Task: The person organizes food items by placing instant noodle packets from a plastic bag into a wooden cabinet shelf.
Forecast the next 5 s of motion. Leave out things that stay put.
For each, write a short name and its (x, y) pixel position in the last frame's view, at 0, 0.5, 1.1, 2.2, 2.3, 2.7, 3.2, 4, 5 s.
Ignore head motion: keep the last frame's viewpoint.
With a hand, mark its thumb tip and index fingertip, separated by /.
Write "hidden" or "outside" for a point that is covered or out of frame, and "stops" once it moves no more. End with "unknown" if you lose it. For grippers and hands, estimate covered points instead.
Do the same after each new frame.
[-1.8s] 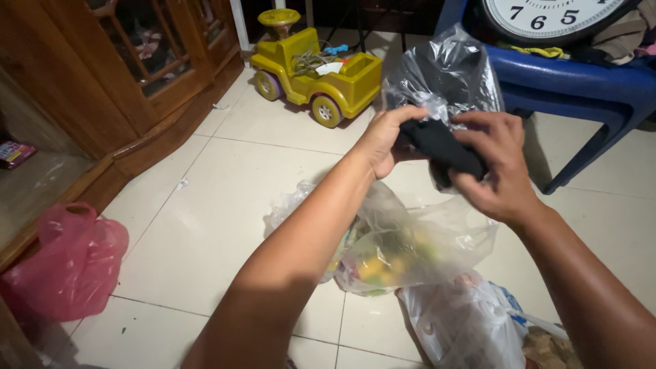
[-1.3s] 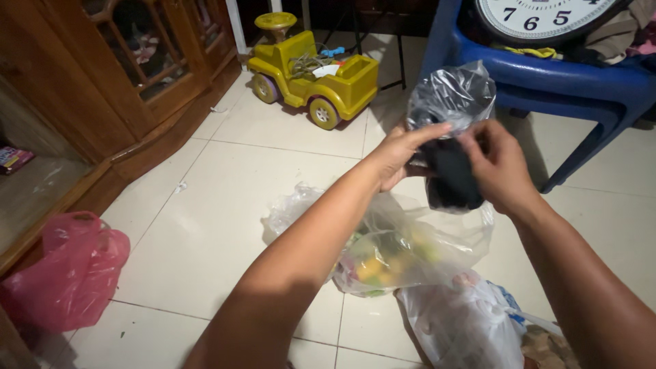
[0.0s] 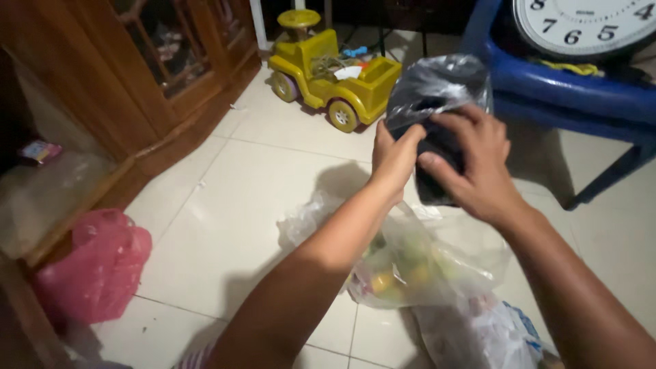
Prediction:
black cap with white logo: (439, 141) (368, 124) (228, 56) (190, 51) (186, 49) (160, 32) outside outside outside
plain black cap: (441, 92) (365, 79) (205, 14) (164, 12) (160, 9) outside outside outside outside
clear plastic bag: (439, 108) (369, 95) (215, 30) (175, 28) (171, 25) (146, 9) outside outside outside
left hand: (420, 131)/(405, 115) (356, 114)/(345, 110) (211, 48)/(201, 57) (175, 51)/(168, 57) (173, 47)/(166, 52) (152, 36)/(146, 38) outside/(173, 7) outside outside
right hand: (423, 164)/(436, 120) (359, 159)/(365, 116) (235, 59)/(240, 30) (180, 22)/(181, 11) (170, 17)/(172, 5) (140, 12)/(136, 0) outside outside outside

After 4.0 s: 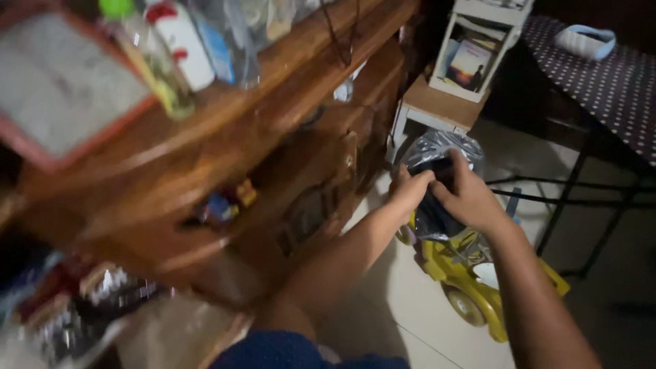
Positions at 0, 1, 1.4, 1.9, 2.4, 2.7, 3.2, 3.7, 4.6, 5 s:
black cap with white logo: (439, 193) (437, 143) (436, 130) (429, 135) (420, 144) (416, 165) (392, 206) (359, 223) (382, 216) (410, 220)
plain black cap: (443, 154) (445, 109) (442, 92) (432, 101) (420, 112) (410, 132) (379, 173) (346, 201) (377, 194) (398, 197)
clear plastic bag: (443, 167) (443, 121) (439, 103) (432, 110) (421, 123) (412, 144) (385, 186) (351, 212) (383, 206) (405, 210)
left hand: (430, 177)/(411, 164) (433, 128)/(422, 120) (427, 112)/(417, 112) (421, 123)/(411, 122) (412, 134)/(403, 122) (402, 148)/(397, 141) (375, 193)/(371, 188) (343, 212)/(328, 211) (369, 207)/(354, 199) (398, 204)/(393, 204)
right hand: (434, 186)/(447, 153) (432, 129)/(445, 99) (424, 111)/(435, 93) (416, 111)/(423, 96) (412, 130)/(416, 110) (408, 155)/(402, 131) (389, 203)/(384, 174) (370, 185)/(371, 182) (340, 144)/(339, 122) (358, 159)/(353, 130)

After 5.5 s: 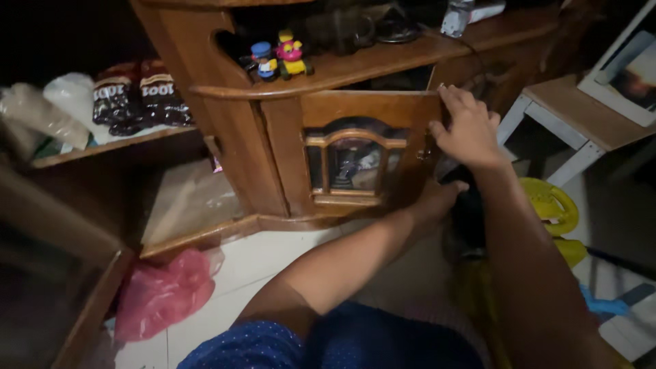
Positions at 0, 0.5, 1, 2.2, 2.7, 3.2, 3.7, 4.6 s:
black cap with white logo: (466, 213) (480, 223) (467, 215) (473, 203) (449, 82) (451, 97) (468, 110) (417, 161)
plain black cap: (464, 187) (476, 192) (478, 190) (507, 201) (487, 53) (479, 65) (480, 74) (413, 121)
clear plastic bag: (463, 207) (479, 213) (477, 205) (499, 205) (477, 67) (469, 83) (476, 92) (417, 147)
small wooden cabinet door with arched glass: (357, 164) (360, 170) (359, 164) (356, 174) (363, 184) (361, 203) (361, 203) (299, 229)
left hand: (467, 183)/(466, 175) (477, 198)/(480, 181) (458, 194)/(454, 188) (472, 175)/(471, 176) (421, 57)/(419, 57) (426, 72)/(412, 65) (443, 78)/(440, 84) (391, 122)/(394, 138)
right hand: (433, 128)/(444, 88) (442, 113)/(456, 79) (482, 99)/(487, 91) (466, 144)/(461, 136) (467, 149)/(460, 147) (525, 124)/(528, 123) (457, 131)/(462, 87) (412, 160)/(409, 123)

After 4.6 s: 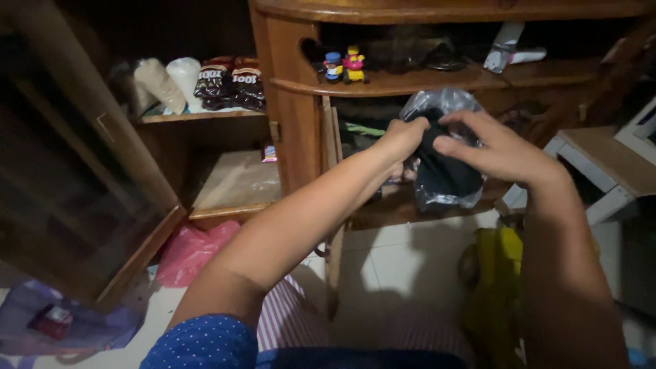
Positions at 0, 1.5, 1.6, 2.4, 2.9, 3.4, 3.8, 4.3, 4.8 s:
black cap with white logo: (445, 156) (415, 144) (417, 143) (430, 131) (416, 146) (455, 134) (429, 130) (411, 122) (433, 124)
plain black cap: (447, 121) (386, 128) (387, 126) (399, 106) (385, 126) (364, 176) (382, 164) (376, 154) (390, 153)
clear plastic bag: (447, 144) (396, 137) (399, 135) (411, 106) (391, 122) (370, 178) (386, 166) (378, 160) (391, 158)
small wooden cabinet door with arched glass: (333, 200) (247, 193) stops
left hand: (429, 122)/(429, 138) (400, 157)/(368, 125) (403, 155)/(367, 126) (390, 141)/(362, 114) (385, 145)/(361, 132) (348, 185)/(333, 168) (366, 169)/(354, 146) (362, 165)/(348, 147) (387, 148)/(386, 124)
right hand: (439, 146)/(443, 122) (425, 128)/(418, 119) (429, 128)/(424, 117) (463, 118)/(456, 111) (410, 159)/(423, 136) (483, 139)/(487, 126) (443, 136)/(442, 126) (419, 108)/(414, 103) (442, 118)/(435, 113)

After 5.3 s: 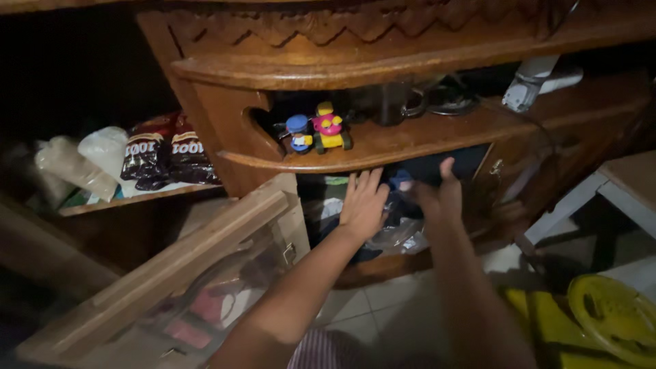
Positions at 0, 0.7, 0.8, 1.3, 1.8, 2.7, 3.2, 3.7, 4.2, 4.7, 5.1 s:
plain black cap: (396, 223) (402, 221) (400, 220) (408, 233) (392, 247) (387, 241) (402, 210) (406, 208) (405, 213) (427, 215) (433, 210)
clear plastic bag: (398, 230) (404, 228) (403, 227) (410, 241) (392, 250) (393, 239) (406, 213) (406, 214) (405, 218) (427, 221) (434, 213)
left hand: (385, 216)/(385, 189) (386, 219)/(384, 195) (384, 220)/(383, 196) (394, 233)/(388, 200) (382, 231)/(363, 214) (375, 229)/(350, 220) (398, 235)/(390, 224) (402, 223)/(397, 225) (428, 248)/(412, 234) (405, 234)/(396, 234) (424, 243)/(401, 226)
right hand: (442, 158)/(447, 150) (434, 121)/(429, 120) (433, 130)/(427, 129) (436, 169)/(427, 170) (401, 220)/(402, 213) (409, 232)/(409, 227) (403, 224)/(409, 203) (425, 243)/(426, 211) (436, 232)/(433, 217) (440, 238)/(445, 220) (416, 246)/(424, 223)

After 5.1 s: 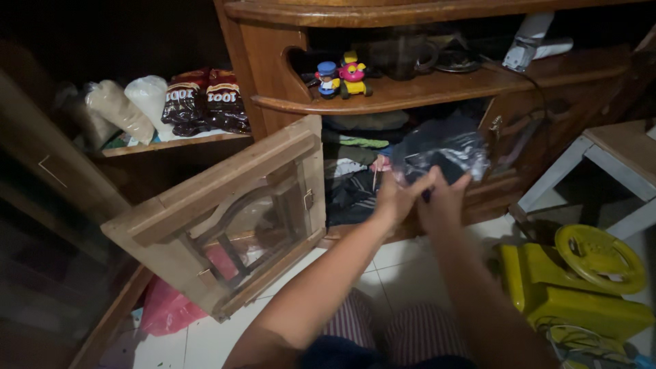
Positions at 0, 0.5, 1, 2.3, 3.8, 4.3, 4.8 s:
plain black cap: (439, 152) (442, 150) (432, 162) (455, 146) hidden hidden hidden
clear plastic bag: (439, 154) (440, 153) (423, 159) (360, 225) (391, 192) (363, 234) (217, 255)
left hand: (430, 177)/(409, 167) (401, 174)/(388, 169) (378, 139)/(381, 139) (396, 172)/(390, 141) (400, 138)/(394, 121) (375, 158)/(371, 141) (231, 180)/(218, 185)
right hand: (422, 187)/(429, 165) (434, 177)/(435, 164) (440, 197)/(446, 181) (464, 167)/(461, 161) (430, 121)/(432, 118) (391, 132)/(395, 125) (252, 175)/(248, 138)

